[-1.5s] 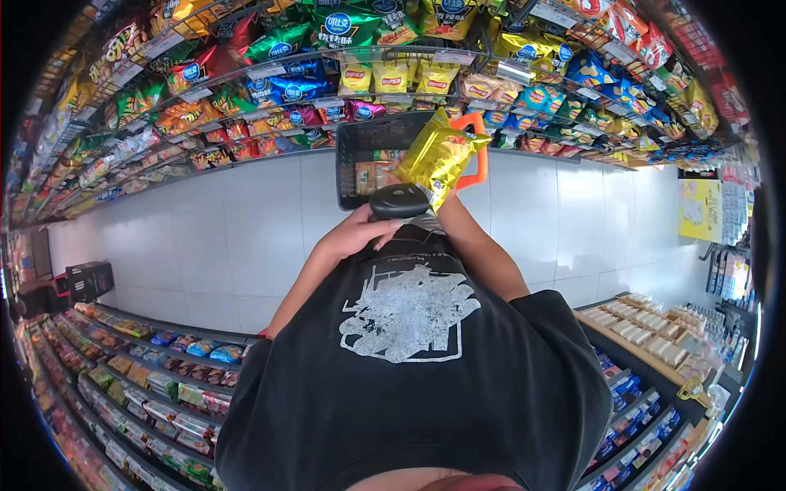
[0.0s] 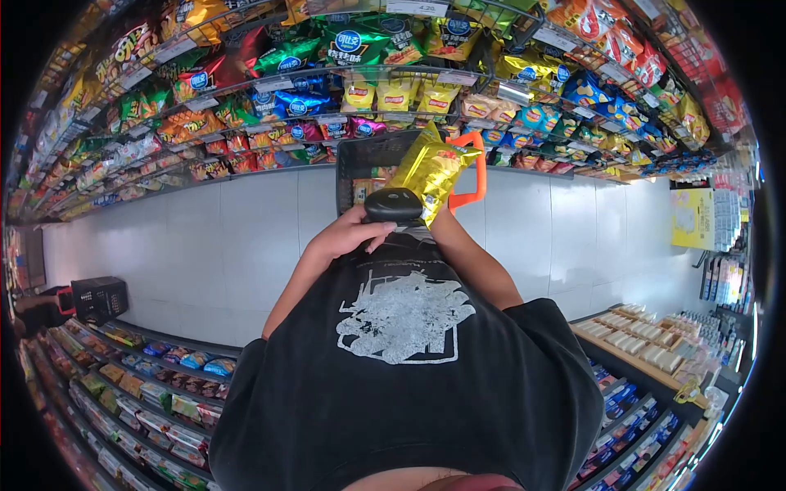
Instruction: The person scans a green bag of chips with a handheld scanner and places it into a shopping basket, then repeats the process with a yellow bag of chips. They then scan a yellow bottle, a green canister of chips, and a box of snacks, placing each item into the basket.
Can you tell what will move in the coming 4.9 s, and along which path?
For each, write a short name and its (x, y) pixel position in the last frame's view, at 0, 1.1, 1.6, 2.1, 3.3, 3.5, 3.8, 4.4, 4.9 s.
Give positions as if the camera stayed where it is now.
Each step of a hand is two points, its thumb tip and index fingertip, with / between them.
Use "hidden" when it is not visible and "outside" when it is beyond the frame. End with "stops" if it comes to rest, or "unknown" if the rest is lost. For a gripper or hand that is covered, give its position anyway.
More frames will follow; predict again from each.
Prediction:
black handheld barcode scanner: (393, 205) (370, 200) (389, 205) (391, 199) (406, 216) (410, 210) (400, 204) (384, 197) (372, 189)
left hand: (392, 225)/(386, 233) (371, 220)/(366, 229) (386, 225)/(380, 233) (392, 219)/(388, 228) (409, 241)/(407, 241) (413, 235)/(414, 234) (404, 229)/(404, 230) (386, 218)/(385, 221) (373, 213)/(375, 211)
right hand: (439, 166)/(408, 160) (426, 164)/(392, 160) (435, 167)/(402, 163) (437, 168)/(405, 164) (430, 177)/(403, 181) (431, 172)/(404, 174) (434, 168)/(408, 167) (439, 170)/(415, 162) (423, 159)/(396, 158)

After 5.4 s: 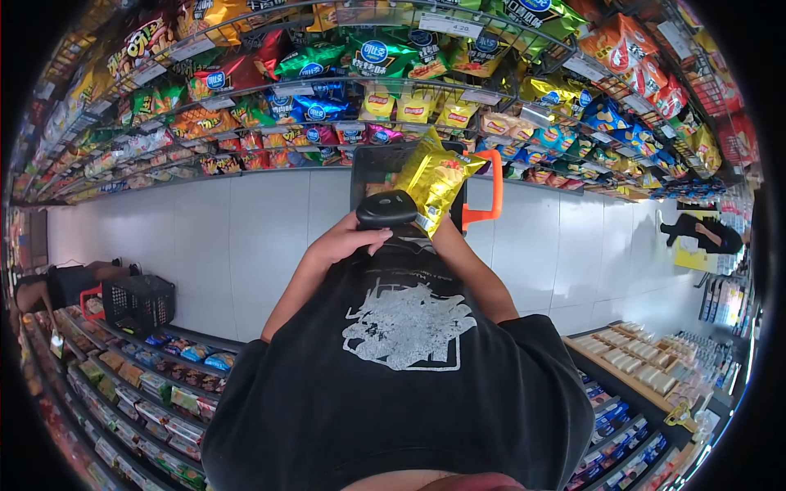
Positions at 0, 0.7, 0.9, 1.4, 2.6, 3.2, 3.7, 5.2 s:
black handheld barcode scanner: (386, 210) (390, 216) (401, 219) (396, 230) (443, 228) (490, 214) (508, 210) (484, 230)
shiny yellow chip bag: (437, 179) (446, 182) (449, 189) (445, 195) (476, 201) (489, 179) (505, 192) hidden
left hand: (389, 234)/(389, 232) (391, 241)/(396, 236) (401, 243)/(403, 241) (398, 253)/(399, 250) (443, 251)/(441, 251) (493, 237)/(493, 233) (511, 232)/(509, 230) (486, 254)/(481, 256)
right hand: (435, 175)/(405, 170) (448, 179)/(418, 171) (453, 184)/(424, 179) (445, 187)/(421, 184) (490, 193)/(468, 181) (495, 175)/(477, 167) (513, 184)/(491, 174) unknown

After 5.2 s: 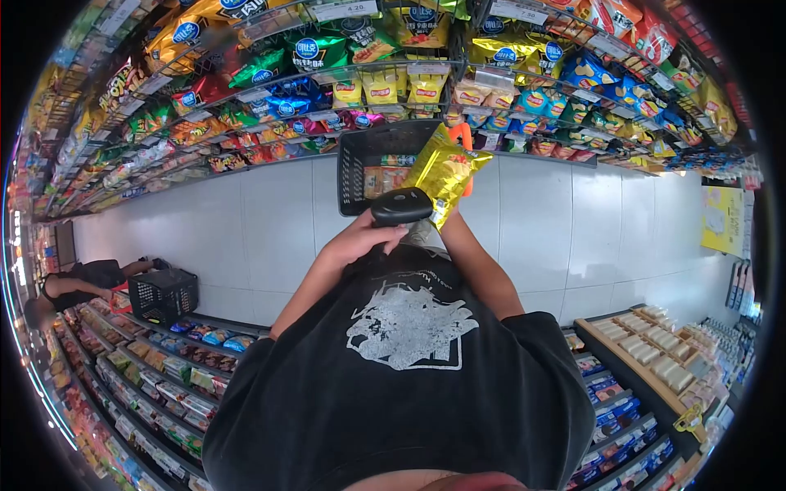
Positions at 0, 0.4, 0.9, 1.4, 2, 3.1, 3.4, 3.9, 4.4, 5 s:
black handheld barcode scanner: (402, 206) (384, 224) (377, 232) (401, 218) (387, 211) (385, 201) (387, 203) (358, 201) stops
shiny yellow chip bag: hidden hidden (436, 195) (446, 180) hidden hidden hidden (414, 160) (413, 165) (420, 171)
left hand: (403, 231)/(401, 233) (386, 248)/(385, 249) (378, 257)/(376, 257) (403, 244)/(399, 246) (391, 235)/(389, 237) (387, 227)/(393, 226) (390, 228)/(391, 231) (361, 227)/(364, 227) stops

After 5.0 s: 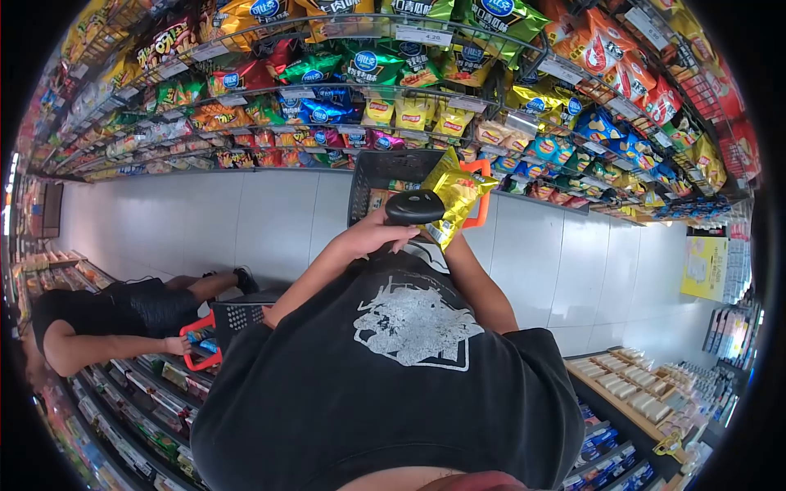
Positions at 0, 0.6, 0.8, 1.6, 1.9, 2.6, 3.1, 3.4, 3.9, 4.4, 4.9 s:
black handheld barcode scanner: (414, 207) (425, 217) (429, 218) (455, 227) (453, 222) (439, 215) (427, 207) (418, 200) (375, 192) (333, 189) (330, 183)
shiny yellow chip bag: (456, 194) (465, 210) (470, 212) hidden hidden (477, 214) (467, 210) (463, 202) (427, 189) (390, 180) (393, 176)
left hand: (415, 229)/(413, 231) (423, 241)/(423, 241) (428, 242)/(429, 243) (452, 248)/(451, 250) (452, 243)/(454, 246) (439, 235)/(438, 240) (428, 228)/(433, 232) (419, 221)/(420, 224) (379, 212)/(383, 213) (338, 207)/(344, 207) (335, 199)/(340, 200)
right hand: (425, 204)/(418, 184) (442, 215)/(446, 185) (441, 219)/(447, 188) unknown

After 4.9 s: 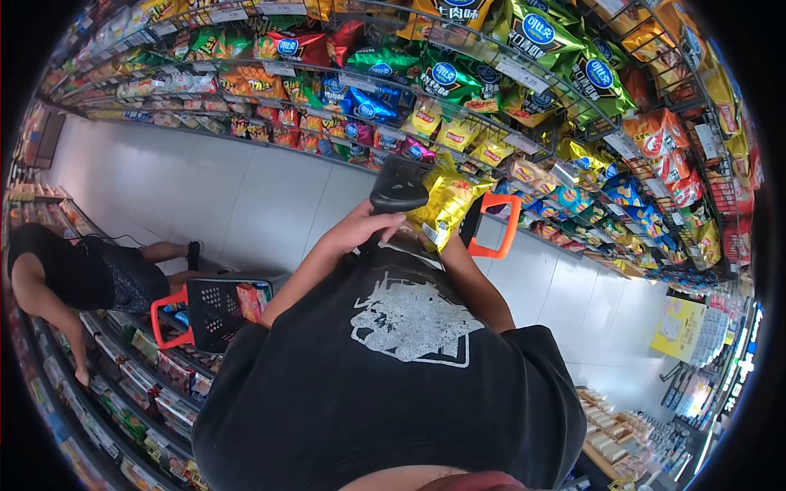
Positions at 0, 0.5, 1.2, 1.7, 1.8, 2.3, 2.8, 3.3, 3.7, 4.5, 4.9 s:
black handheld barcode scanner: (398, 198) (398, 213) (421, 238) (434, 258) (434, 257) (429, 267) (431, 276) (415, 264) (383, 267) (431, 256) (445, 276)
shiny yellow chip bag: (451, 201) (449, 210) (461, 239) (476, 245) (476, 247) (441, 234) (436, 232) (495, 148) (527, 114) (519, 114) (515, 110)
left hand: (402, 216)/(404, 218) (399, 234)/(403, 232) (420, 261)/(420, 262) (426, 277)/(429, 275) (426, 277)/(429, 276) (416, 286)/(425, 284) (421, 293)/(426, 289) (416, 286)/(421, 275) (393, 293)/(399, 278) (436, 279)/(436, 275) (450, 296)/(450, 288)
right hand: (456, 190)/(420, 178) (464, 196)/(425, 186) (470, 233)/(441, 217) (482, 246)/(460, 226) (492, 250)/(468, 230) (448, 243)/(436, 236) (440, 255)/(441, 236) (508, 177)/(525, 152) (544, 140)/(555, 121) (518, 219)/(525, 209) (531, 132)/(550, 120)

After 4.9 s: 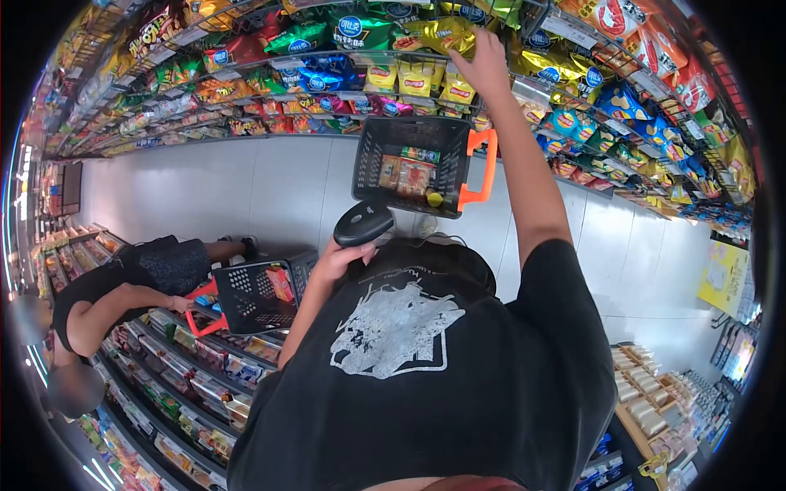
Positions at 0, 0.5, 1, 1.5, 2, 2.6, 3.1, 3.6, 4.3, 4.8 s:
black handheld barcode scanner: (364, 225) (342, 254) (361, 232) (422, 222) (407, 220) (337, 245) (368, 218) (353, 230) (377, 235) (374, 234)
shiny yellow chip bag: (445, 34) (435, 37) (475, 142) (456, 217) (451, 186) (454, 37) (468, 47) stops
left hand: (369, 246)/(376, 238) (353, 272)/(362, 261) (369, 255)/(381, 247) (428, 250)/(438, 230) (412, 247)/(418, 234) (352, 264)/(356, 261) (377, 236)/(376, 231) (362, 240)/(359, 230) (383, 240)/(382, 229) (379, 239)/(378, 228)
right hand: (454, 49)/(473, 30) (456, 44)/(460, 40) (519, 120)/(500, 109) (468, 205)/(466, 192) (458, 219)/(465, 171) (482, 50)/(496, 32) (444, 161)/(446, 145) (423, 212)/(423, 206) (423, 202)/(429, 195) (428, 199)/(433, 195)

